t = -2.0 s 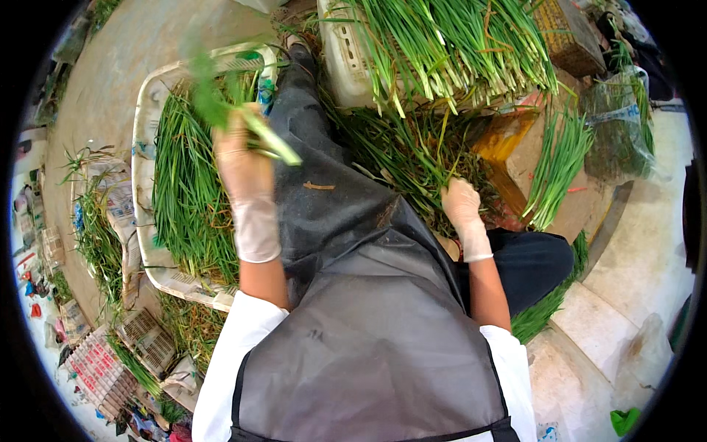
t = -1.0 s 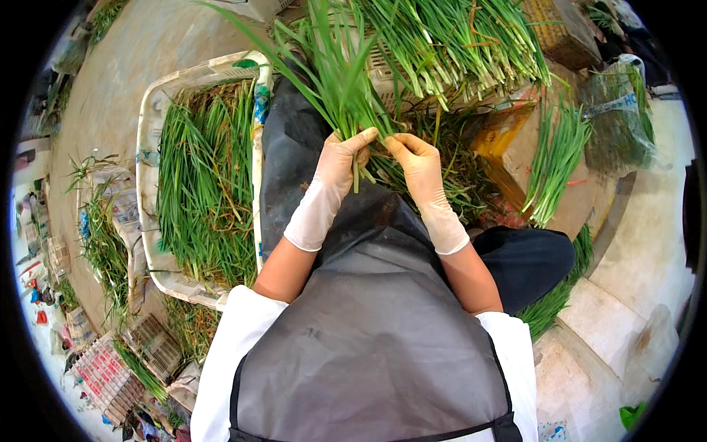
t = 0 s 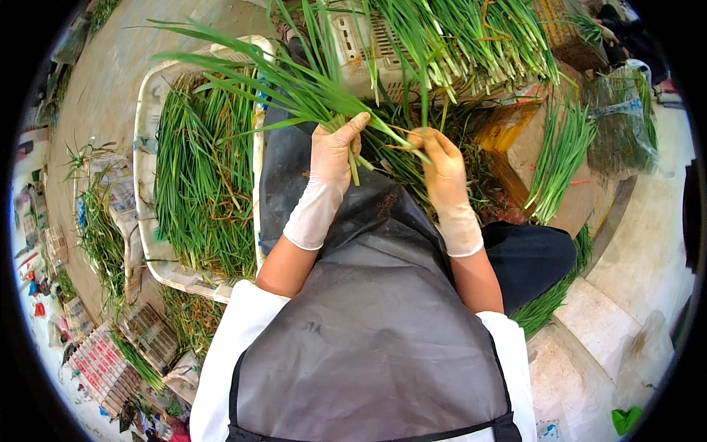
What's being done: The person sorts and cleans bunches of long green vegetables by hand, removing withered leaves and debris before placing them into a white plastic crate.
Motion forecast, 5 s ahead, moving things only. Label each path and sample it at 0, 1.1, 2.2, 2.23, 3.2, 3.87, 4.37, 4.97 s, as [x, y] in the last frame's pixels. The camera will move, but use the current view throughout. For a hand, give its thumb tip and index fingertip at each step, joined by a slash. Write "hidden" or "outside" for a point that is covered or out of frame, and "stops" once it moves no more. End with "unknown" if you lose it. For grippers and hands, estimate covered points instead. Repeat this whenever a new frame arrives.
bunch of green garlic stalks: [315, 95] [258, 105] [188, 134] [178, 140] [313, 100] [348, 102] [350, 103] [338, 99]
green garlic stalk: [348, 102] [300, 98] hidden hidden hidden hidden hidden hidden
green garlic stalk: hidden hidden [410, 29] [410, 29] [411, 38] [402, 96] [405, 85] [367, 106]
left hand: [363, 116]/[362, 113] [287, 106]/[294, 106] [200, 186]/[218, 135] [191, 173]/[206, 126] [343, 111]/[359, 108] [391, 126]/[384, 125] [381, 128]/[386, 127] [379, 137]/[384, 135]
right hand: [425, 134]/[410, 138] [352, 134]/[357, 107] [436, 163]/[431, 156] [437, 165]/[435, 155] [426, 90]/[418, 100] [413, 137]/[406, 150] [398, 146]/[392, 150] [406, 140]/[397, 149]

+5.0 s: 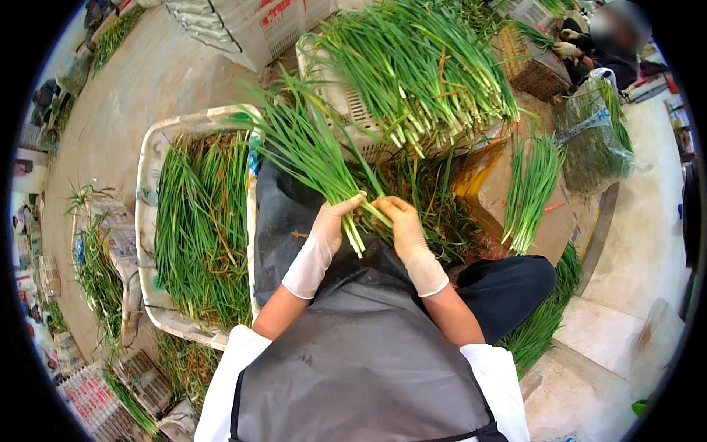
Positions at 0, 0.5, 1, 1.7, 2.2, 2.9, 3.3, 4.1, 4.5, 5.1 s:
bunch of green garlic stalks: [320, 164] [294, 146] [311, 169] [320, 168] [318, 170] [228, 164] [288, 166] [325, 170] [326, 180] [292, 186]
green garlic stalk: hidden [383, 97] [369, 131] [341, 163] [337, 169] hidden hidden hidden hidden hidden
green garlic stalk: hidden hidden hidden hidden hidden [377, 98] [363, 109] [337, 162] [337, 165] hidden
left hand: [357, 196]/[363, 194] [305, 169]/[324, 157] [337, 184]/[343, 178] [358, 192]/[360, 187] [349, 189]/[343, 186] [248, 165]/[261, 164] [310, 174]/[314, 176] [348, 199]/[347, 189] [351, 211]/[350, 202] [317, 234]/[318, 233]
right hand: [382, 197]/[375, 205] [402, 142]/[405, 141] [391, 184]/[387, 176] [389, 197]/[386, 199] [356, 210]/[358, 201] [413, 214]/[422, 212] [391, 152]/[389, 158] [365, 206]/[362, 204] [359, 207]/[356, 201] [329, 182]/[324, 175]

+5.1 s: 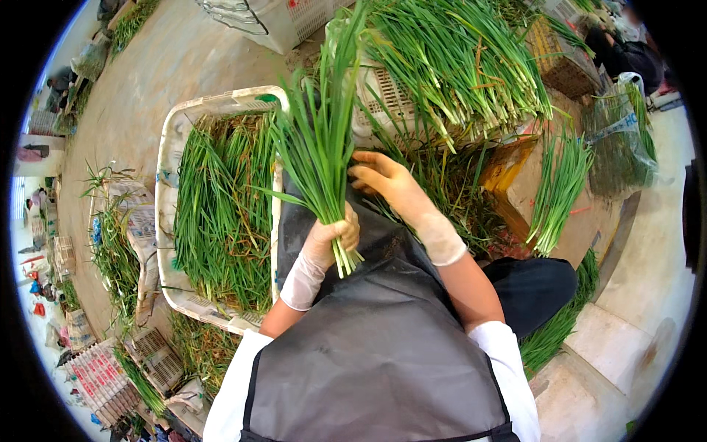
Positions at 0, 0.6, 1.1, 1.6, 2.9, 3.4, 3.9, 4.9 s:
bunch of green garlic stalks: [323, 171] [326, 176] [330, 174] [333, 177] [304, 158] [350, 144] [328, 142] [274, 128]
green garlic stalk: hidden hidden hidden [426, 106] [400, 112] [368, 140] [348, 146] hidden
left hand: [345, 223]/[347, 221] [348, 217]/[358, 202] [351, 211]/[367, 193] [355, 214]/[367, 219] [327, 173]/[332, 171] [368, 160]/[370, 163] [354, 157]/[358, 152] [300, 138]/[305, 137]
right hand: [361, 170]/[355, 161] [360, 169]/[368, 162] [392, 157]/[401, 139] [356, 162]/[364, 160] [421, 166]/[420, 169] [411, 187]/[388, 179] [415, 167]/[405, 170] [429, 218]/[438, 215]

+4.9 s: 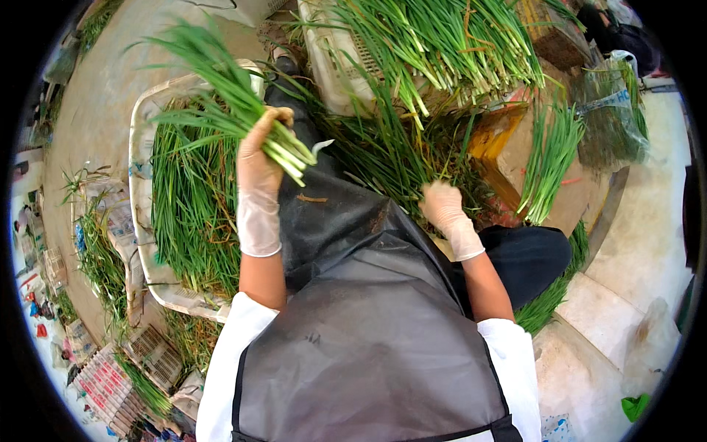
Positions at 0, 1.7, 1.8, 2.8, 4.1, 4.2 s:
bunch of green garlic stalks: [241, 105] [309, 123] [309, 123] [325, 131] [324, 119] [326, 121]
left hand: [269, 113]/[276, 111] [344, 141]/[338, 136] [345, 141]/[342, 136] [362, 148]/[362, 149] [354, 139]/[350, 132] [358, 139]/[353, 132]
right hand: [415, 189]/[424, 186] [421, 179]/[421, 180] [428, 177]/[431, 177] [379, 164]/[389, 163] [385, 154]/[382, 155] [384, 158]/[381, 159]

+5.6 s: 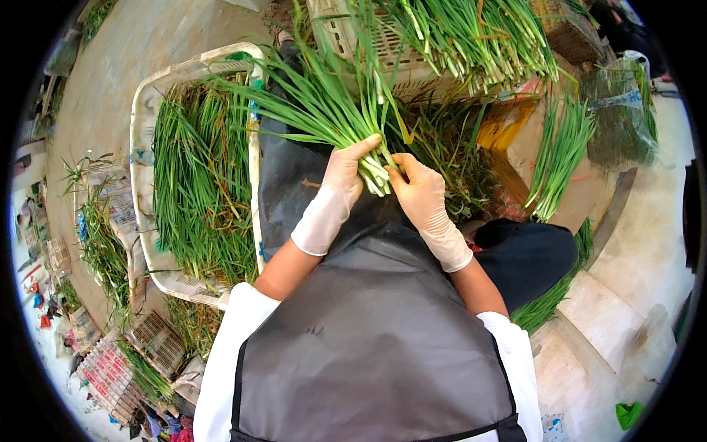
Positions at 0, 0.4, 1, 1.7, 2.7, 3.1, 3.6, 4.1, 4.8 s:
bunch of green garlic stalks: [342, 116] [349, 121] [343, 113] [330, 118] [320, 116] [314, 120] [319, 124] [312, 114] [328, 132]
green garlic stalk: hidden hidden hidden hidden [376, 92] [407, 61] hidden hidden hidden
left hand: [372, 138]/[374, 136] [375, 142]/[378, 139] [369, 138]/[368, 131] [352, 139]/[355, 141] [353, 139]/[353, 138] [342, 142]/[350, 144] [345, 149]/[348, 146] [351, 140]/[350, 137] [361, 175]/[356, 164]
right hand: [393, 167]/[398, 157] [397, 145]/[395, 147] [388, 141]/[388, 138] [367, 152]/[371, 153] [382, 131]/[392, 137] [414, 90]/[432, 86] [360, 160]/[363, 144] [437, 94]/[427, 96] [394, 120]/[406, 90]

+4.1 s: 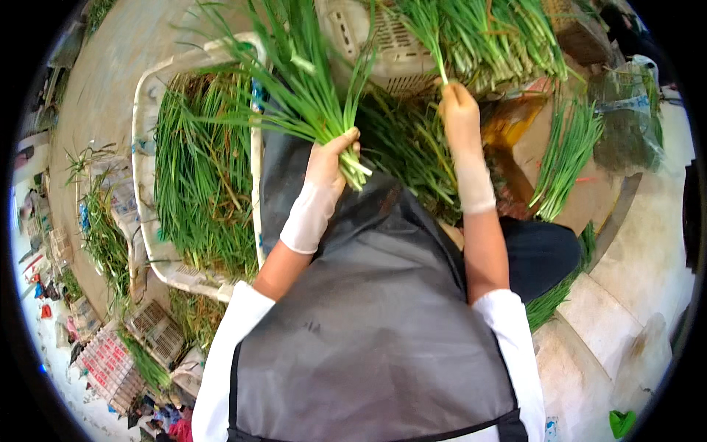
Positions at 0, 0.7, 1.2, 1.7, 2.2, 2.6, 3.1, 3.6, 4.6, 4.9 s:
bunch of green garlic stalks: [315, 105] [331, 124] [321, 133] [337, 138] [254, 95] [295, 100] [287, 84] [291, 88] [266, 77] [295, 91]
green garlic stalk: hidden hidden hidden hidden [428, 15] [435, 42] hidden hidden hidden hidden
left hand: [354, 132]/[353, 130] [364, 168]/[359, 157] [353, 188]/[351, 161] [359, 199]/[359, 175] [303, 132]/[304, 120] [326, 120]/[330, 112] [315, 104]/[320, 93] [320, 112]/[327, 100] [307, 91]/[310, 85] [326, 108]/[335, 102]
right hand: [443, 88]/[432, 90] [399, 113]/[411, 83] [341, 167]/[335, 136] [420, 88]/[423, 91] [425, 44]/[447, 54] [443, 90]/[441, 93] [420, 158]/[425, 155] [403, 64]/[404, 66] [422, 153]/[425, 150] [435, 65]/[441, 66]

